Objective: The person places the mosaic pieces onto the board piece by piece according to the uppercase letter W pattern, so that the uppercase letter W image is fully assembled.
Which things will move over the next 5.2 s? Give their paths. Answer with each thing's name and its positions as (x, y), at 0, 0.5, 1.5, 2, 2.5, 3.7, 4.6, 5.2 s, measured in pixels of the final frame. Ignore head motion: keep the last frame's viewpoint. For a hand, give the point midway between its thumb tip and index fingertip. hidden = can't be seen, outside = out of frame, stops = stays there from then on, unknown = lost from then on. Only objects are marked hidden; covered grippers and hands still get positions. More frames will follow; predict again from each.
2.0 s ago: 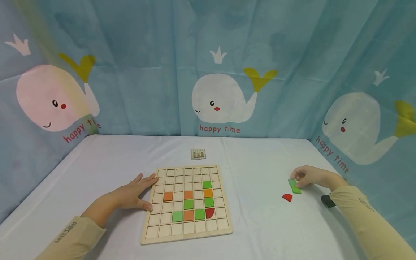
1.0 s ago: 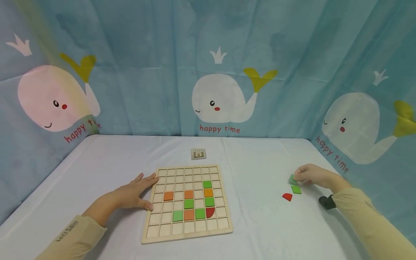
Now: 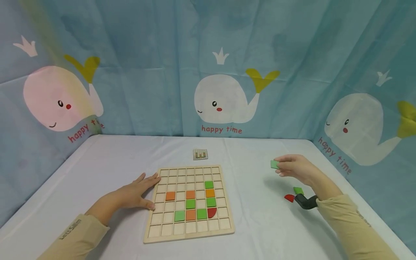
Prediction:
mint green square tile: (274, 165) (263, 163) (242, 165) (228, 170) (213, 176) (187, 186) (173, 184) (172, 185)
right hand: (273, 164) (262, 163) (241, 165) (225, 168) (210, 175) (181, 181) (166, 181) (165, 182)

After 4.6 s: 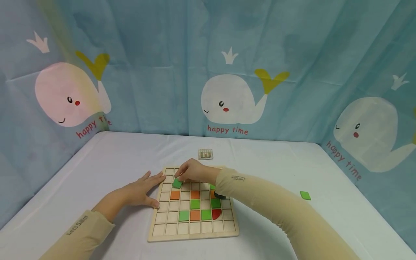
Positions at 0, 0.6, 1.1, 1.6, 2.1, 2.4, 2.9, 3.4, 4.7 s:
right hand: (171, 180) (170, 182) (171, 179) (172, 182) (177, 176) (187, 172) (206, 167) (227, 166) (263, 166)

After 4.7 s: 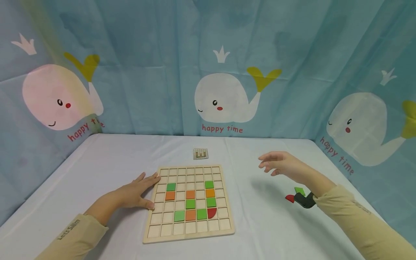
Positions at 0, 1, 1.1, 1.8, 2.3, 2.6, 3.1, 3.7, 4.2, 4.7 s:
bright green square tile: (300, 191) (300, 191) (300, 191) (300, 191) (300, 191) (301, 192) (303, 193) (302, 179) (287, 175) (266, 174)
right hand: (258, 164) (279, 171) (283, 174) (300, 192) (297, 196) (298, 197) (299, 198) (296, 183) (282, 174) (262, 173)

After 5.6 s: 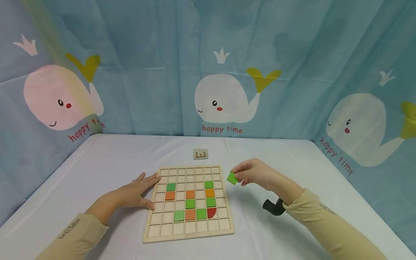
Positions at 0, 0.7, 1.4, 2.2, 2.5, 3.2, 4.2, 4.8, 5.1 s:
bright green square tile: (232, 178) (212, 182) (192, 196) (173, 201) (169, 205) stops
right hand: (229, 177) (209, 180) (187, 192) (168, 199) (165, 201) (165, 204) (213, 182) (249, 173) (263, 175)

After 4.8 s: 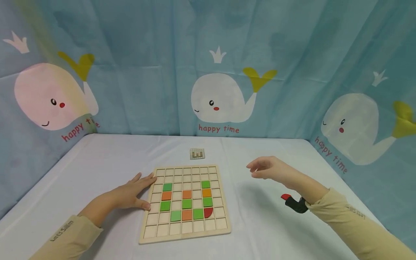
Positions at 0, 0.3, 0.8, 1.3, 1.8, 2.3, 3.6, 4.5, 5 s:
red quarter-circle tile: (286, 196) (286, 196) (286, 196) (286, 197) (282, 193) (271, 189) (232, 184) (201, 194) (190, 199)
right hand: (246, 173) (260, 175) (276, 191) (282, 200) (279, 198) (267, 193) (228, 185) (198, 194) (185, 199)

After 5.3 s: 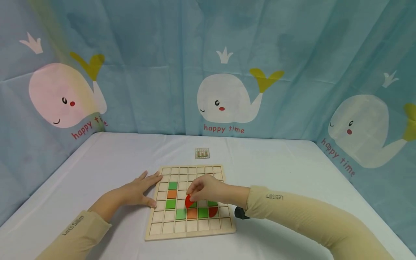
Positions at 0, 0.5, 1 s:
red quarter-circle tile: (189, 201) (175, 207) (171, 214)
right hand: (183, 201) (169, 207) (164, 213)

